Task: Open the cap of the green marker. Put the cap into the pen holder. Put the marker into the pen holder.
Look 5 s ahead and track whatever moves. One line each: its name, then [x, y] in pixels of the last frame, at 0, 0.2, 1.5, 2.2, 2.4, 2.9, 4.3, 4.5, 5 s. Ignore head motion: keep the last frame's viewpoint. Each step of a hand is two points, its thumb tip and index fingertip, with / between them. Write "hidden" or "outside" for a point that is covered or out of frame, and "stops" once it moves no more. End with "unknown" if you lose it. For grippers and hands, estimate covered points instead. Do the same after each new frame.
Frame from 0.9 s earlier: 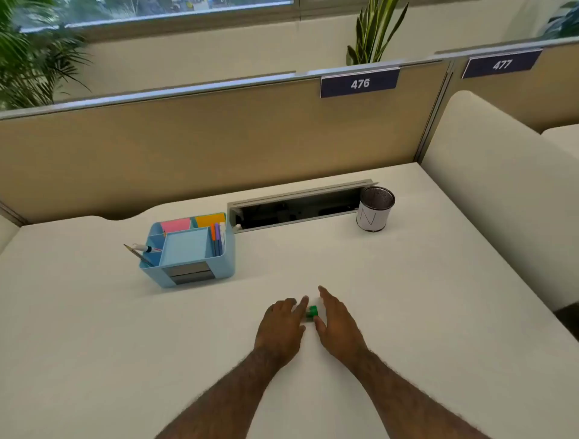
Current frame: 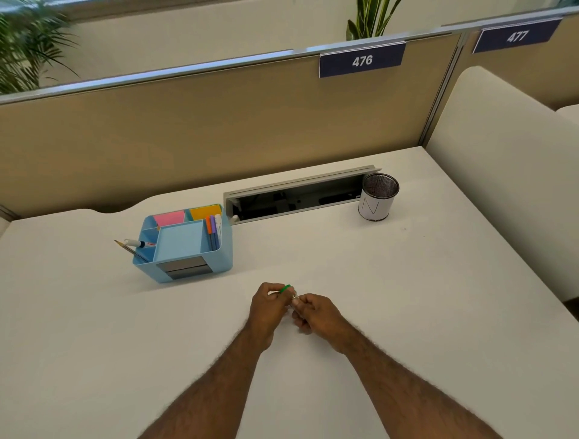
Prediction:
small green cap: [286, 289] [286, 297] [275, 289] [269, 280] [270, 279] [271, 279] stops
clear tube (marker body): [295, 297] [290, 302] [286, 299] [359, 202] [384, 188] hidden [331, 213] [312, 250] [289, 286]
left hand: [293, 290]/[286, 290] [285, 292]/[280, 295] [273, 283]/[275, 284] [268, 273]/[272, 278] [268, 272]/[272, 277] [269, 272]/[272, 277] [271, 274]/[274, 276] stops
right hand: [293, 299]/[292, 312] [287, 303]/[287, 317] [287, 305]/[285, 307] [354, 215]/[367, 200] [379, 192]/[398, 173] [392, 189]/[390, 189] [334, 219]/[331, 217] [317, 256]/[314, 252] [294, 292]/[293, 284]

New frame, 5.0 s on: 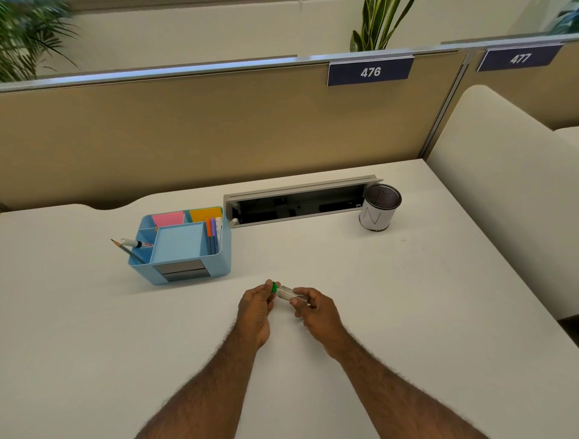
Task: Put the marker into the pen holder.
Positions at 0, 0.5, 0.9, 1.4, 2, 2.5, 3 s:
small green cap: [274, 289] [278, 289] [281, 284] [278, 285] [250, 259] [204, 232] [194, 237]
clear tube (marker body): [289, 294] [289, 295] [288, 291] [284, 292] [255, 277] [186, 236] [175, 240]
left hand: [271, 283]/[274, 283] [273, 286]/[274, 287] [278, 280]/[277, 282] [279, 280]/[275, 282] [218, 256]/[220, 266] [183, 266]/[154, 247] [182, 270]/[155, 248]
right hand: [293, 300]/[293, 292] [287, 298]/[287, 289] [293, 293]/[290, 289] [288, 293]/[281, 295] [248, 265]/[256, 247] [196, 245]/[203, 229] [185, 242]/[193, 232]

